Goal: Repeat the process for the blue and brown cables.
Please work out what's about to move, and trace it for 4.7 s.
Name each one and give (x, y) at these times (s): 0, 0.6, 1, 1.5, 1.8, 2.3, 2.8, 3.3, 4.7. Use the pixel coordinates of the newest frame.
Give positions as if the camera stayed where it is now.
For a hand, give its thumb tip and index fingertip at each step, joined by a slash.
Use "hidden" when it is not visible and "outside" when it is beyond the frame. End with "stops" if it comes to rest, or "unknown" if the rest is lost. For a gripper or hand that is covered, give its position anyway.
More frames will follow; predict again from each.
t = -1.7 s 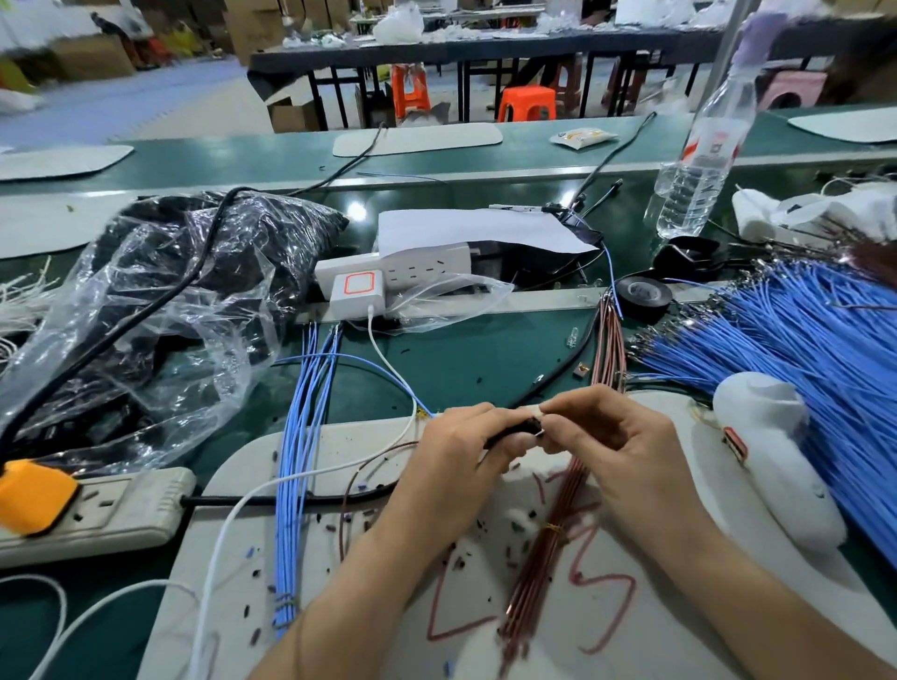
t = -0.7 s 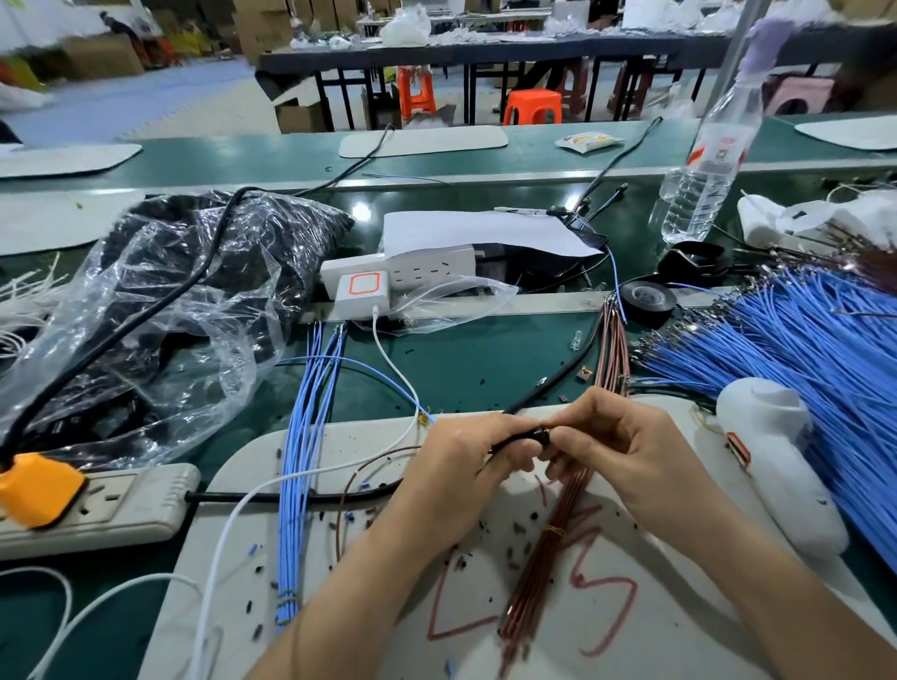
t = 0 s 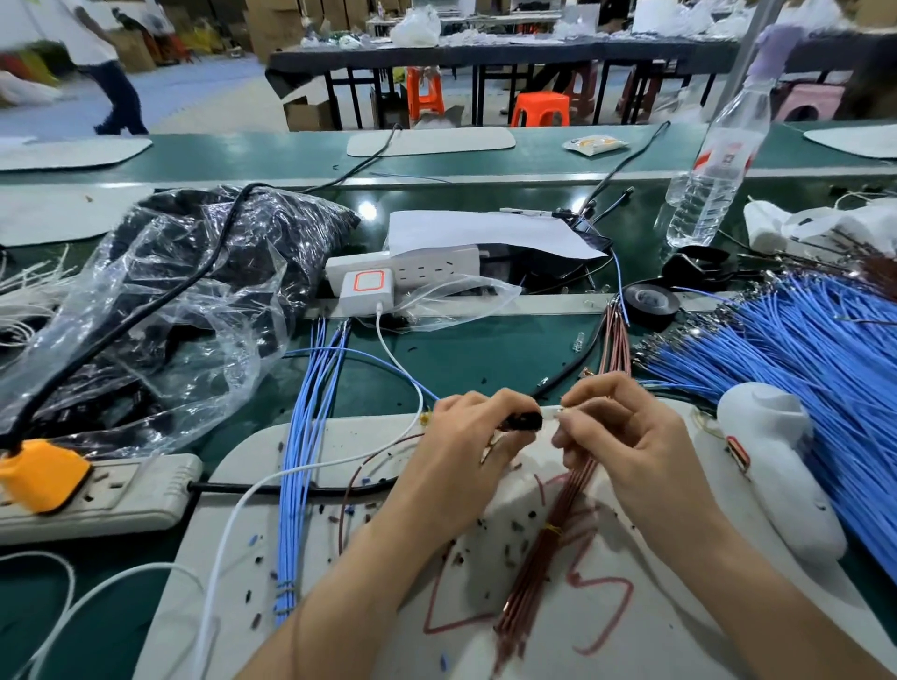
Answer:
black socket with blue and brown wires: (524, 421) (531, 417) (533, 427) (521, 405) (530, 411) (538, 422) (535, 434) (549, 437) (553, 454)
tiny clear bulb: (551, 414) (551, 415) (552, 424) (576, 394) (566, 408) (557, 418) hidden hidden hidden
left hand: (531, 425)/(539, 410) (534, 423)/(537, 404) (539, 437)/(537, 417) (523, 403)/(526, 395) (532, 415)/(521, 408) (535, 424)/(525, 417) (536, 430)/(530, 419) (545, 433)/(542, 415) (548, 449)/(548, 462)
right hand: (558, 413)/(562, 412) (565, 411)/(552, 409) (553, 421)/(555, 421) (591, 393)/(593, 386) (573, 410)/(582, 397) (560, 424)/(563, 406) (557, 434)/(545, 424) (563, 438)/(564, 429) (560, 461)/(559, 466)

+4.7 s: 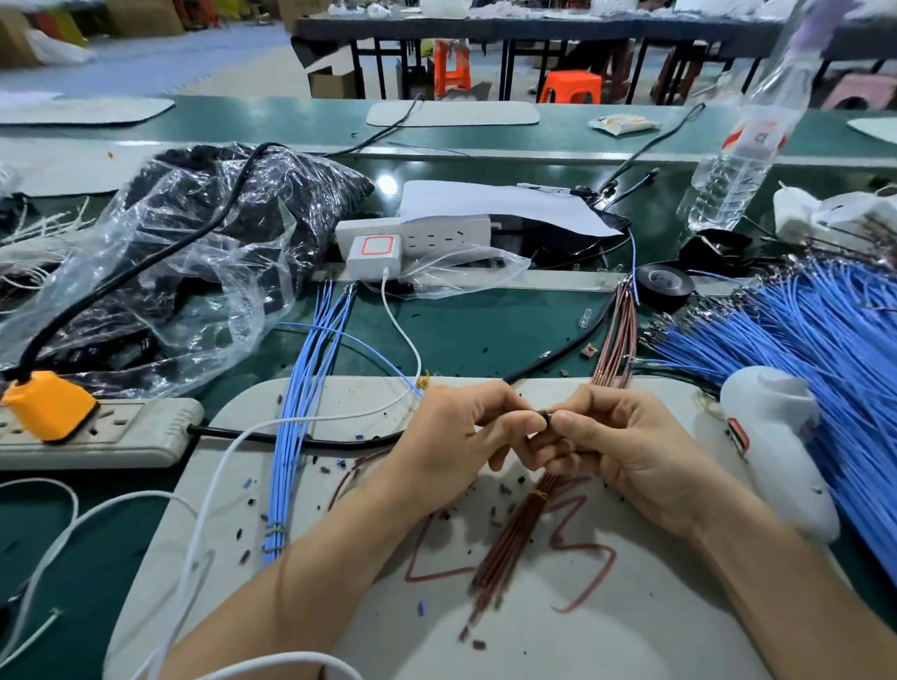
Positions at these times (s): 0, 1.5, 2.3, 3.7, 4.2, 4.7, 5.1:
black socket with blue and brown wires: (544, 418) (526, 408) (456, 337) stops
single brown wire: hidden hidden hidden (505, 317) (500, 349) (579, 309) (743, 317)
left hand: (541, 415)/(539, 427) (519, 420)/(531, 397) (499, 525)/(510, 437) (225, 314)/(232, 306) (220, 318)/(238, 316) (472, 298)/(460, 319) (495, 349)/(508, 336)
right hand: (551, 426)/(550, 433) (534, 403)/(548, 412) (548, 289)/(558, 275) (577, 264)/(558, 282) (540, 305)/(529, 325) (539, 305)/(514, 325) (653, 315)/(640, 310)

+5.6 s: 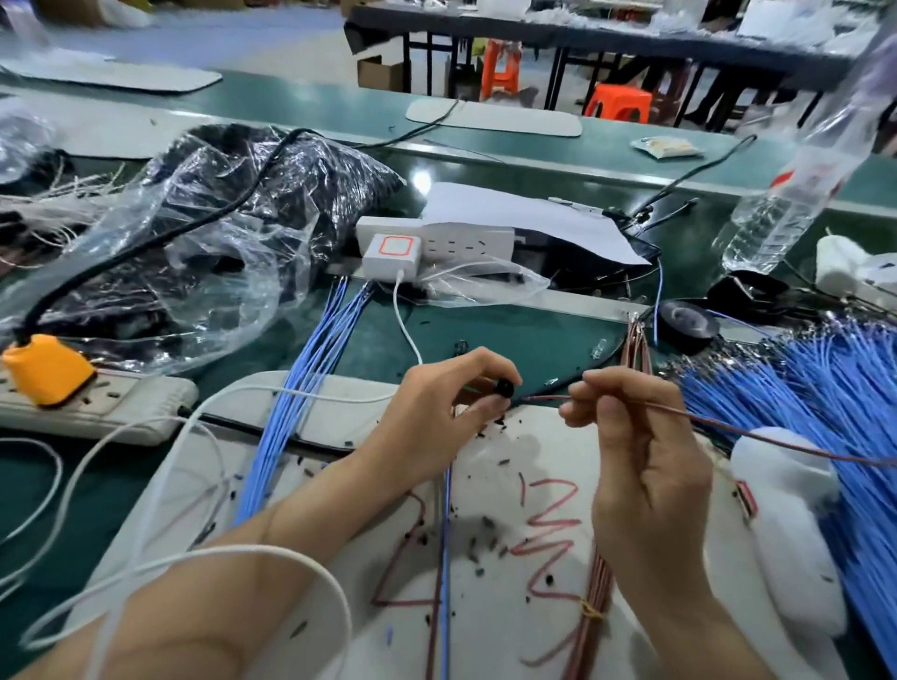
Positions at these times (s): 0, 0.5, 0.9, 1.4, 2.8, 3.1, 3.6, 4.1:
small black socket: (503, 388) (506, 399) (508, 401) (514, 407) (534, 426) (530, 423) (541, 411) (656, 388)
single brown wire: (708, 421) (684, 458) (683, 479) (702, 419) (662, 377) (658, 381) (664, 378) (529, 347)
left hand: (500, 397)/(514, 378) (506, 404)/(512, 384) (510, 407)/(516, 390) (517, 416)/(507, 393) (534, 427)/(521, 414) (529, 427)/(512, 417) (510, 404)/(520, 404) (377, 318)/(363, 293)
right hand: (607, 393)/(591, 377) (587, 410)/(561, 403) (572, 410)/(543, 403) (588, 400)/(550, 386) (541, 414)/(545, 423) (608, 382)/(579, 387) (549, 409)/(554, 401) (672, 376)/(685, 379)

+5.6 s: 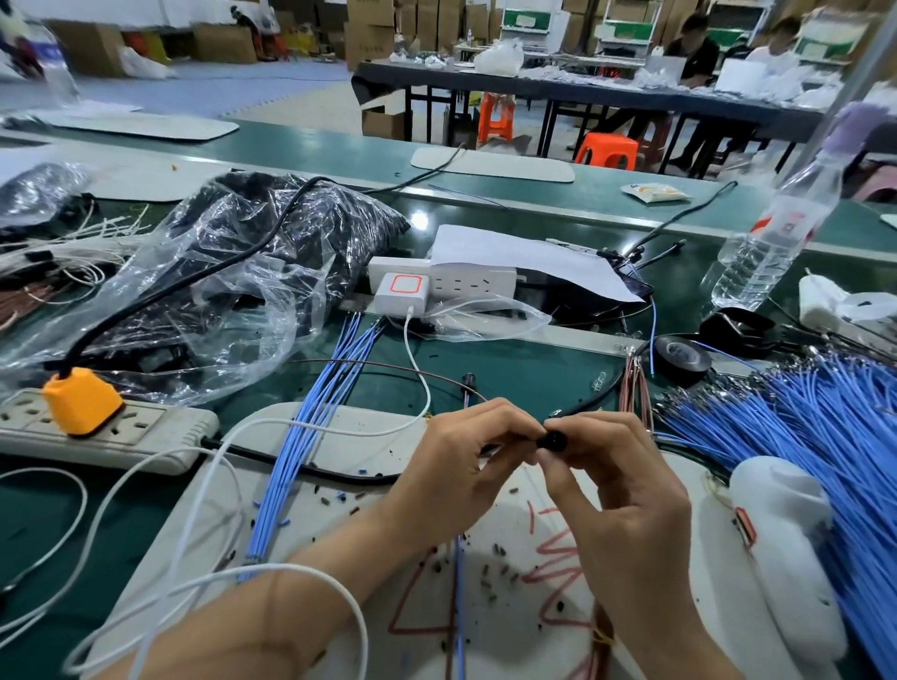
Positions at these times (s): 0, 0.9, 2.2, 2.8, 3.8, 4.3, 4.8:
small black socket: (554, 440) (564, 430) (360, 364) (389, 396) (441, 456) (357, 404) (538, 428)
single brown wire: (406, 370) (400, 370) (396, 366) (388, 341) (377, 379) (395, 390) (414, 379)
single blue wire: hidden hidden (332, 518) (557, 396) (585, 407) (552, 412) (649, 416)
small bundle of blue wires: (306, 435) (306, 435) (306, 435) (346, 509) (328, 467) (234, 545) (279, 441)
left hand: (527, 433)/(535, 428) (546, 444)/(564, 398) (359, 371)/(364, 360) (388, 399)/(393, 382) (440, 458)/(450, 460) (362, 416)/(363, 406) (529, 433)/(539, 416)
right hand: (536, 451)/(545, 430) (552, 448)/(577, 440) (359, 494)/(353, 507) (597, 370)/(581, 380) (549, 409)/(540, 417) (564, 379)/(545, 399) (616, 406)/(611, 413)

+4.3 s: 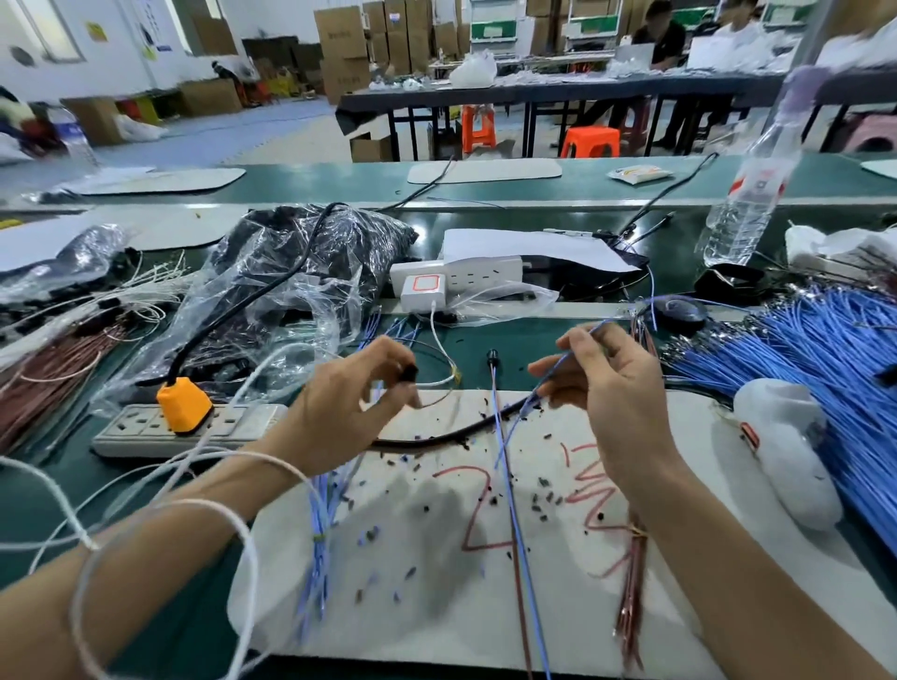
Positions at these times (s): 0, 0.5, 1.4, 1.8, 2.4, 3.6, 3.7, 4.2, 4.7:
small black socket: (408, 373) (559, 379) (558, 392) (558, 397) (538, 379) (500, 349) (493, 347) (458, 335) (445, 340)
single brown wire: (437, 358) (450, 349) (471, 336) (470, 338) (465, 341) hidden hidden hidden hidden
single blue wire: (568, 356) (648, 348) (682, 370) (693, 372) (649, 348) (546, 325) (546, 322) (545, 310) (562, 285)
small bundle of blue wires: (329, 491) (348, 409) stops
black socket with two blue wires: (887, 376) (887, 376) (887, 376) (887, 376) (882, 379) (770, 122) (616, 229) (635, 263) (633, 218)
left hand: (414, 383)/(413, 373) (552, 384)/(558, 369) (553, 396)/(566, 378) (555, 404)/(569, 388) (540, 391)/(556, 380) (501, 353)/(516, 352) (501, 350)/(513, 345) (460, 339)/(474, 339) (446, 344)/(462, 339)
right hand: (574, 329)/(561, 345) (620, 346)/(616, 350) (624, 356)/(592, 372) (623, 358)/(591, 376) outside (547, 206)/(533, 233) (509, 308)/(505, 335) (612, 360)/(629, 305) (662, 317)/(640, 243)

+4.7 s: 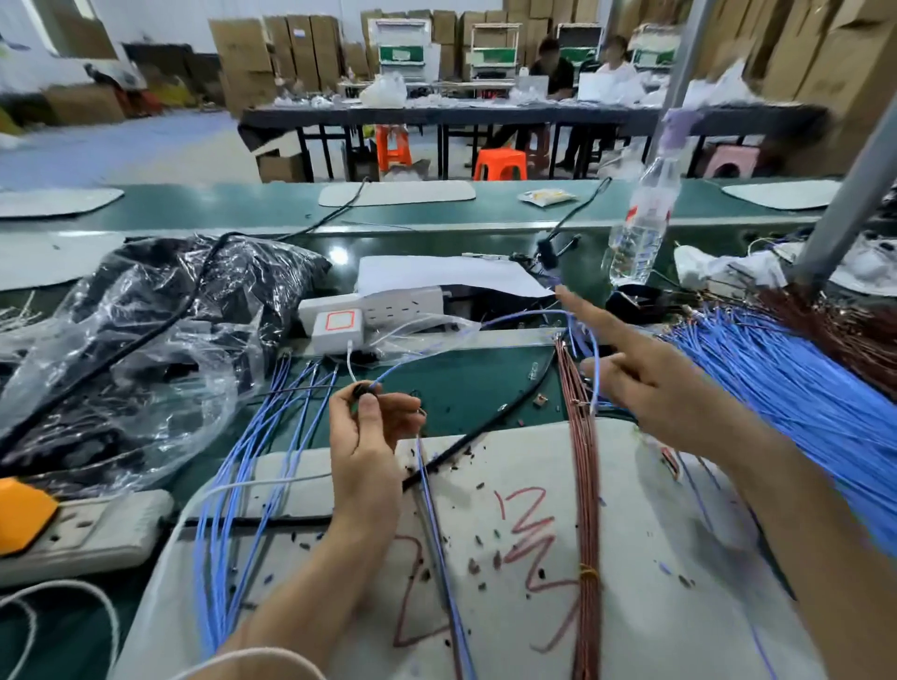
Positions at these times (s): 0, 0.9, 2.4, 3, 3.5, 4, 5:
small black socket: (362, 393) (390, 391) (470, 425) (478, 432) (470, 420) (367, 379) (415, 378)
single brown wire: hidden (310, 379) (377, 376) (385, 376) (379, 381) (428, 391) (447, 402)
single blue wire: (484, 324) (483, 336) (592, 391) (604, 392) (609, 430) (443, 467) (491, 490)
left hand: (363, 396)/(380, 390) (389, 395)/(406, 394) (464, 429)/(477, 414) (471, 436)/(492, 411) (472, 429)/(475, 407) (371, 387)/(373, 379) (413, 386)/(422, 360)
right hand: (583, 354)/(556, 283) (502, 221)/(507, 173) (549, 396)/(515, 397) (541, 394)/(516, 413) (484, 421)/(476, 383) (464, 494)/(450, 436) (464, 465)/(484, 463)

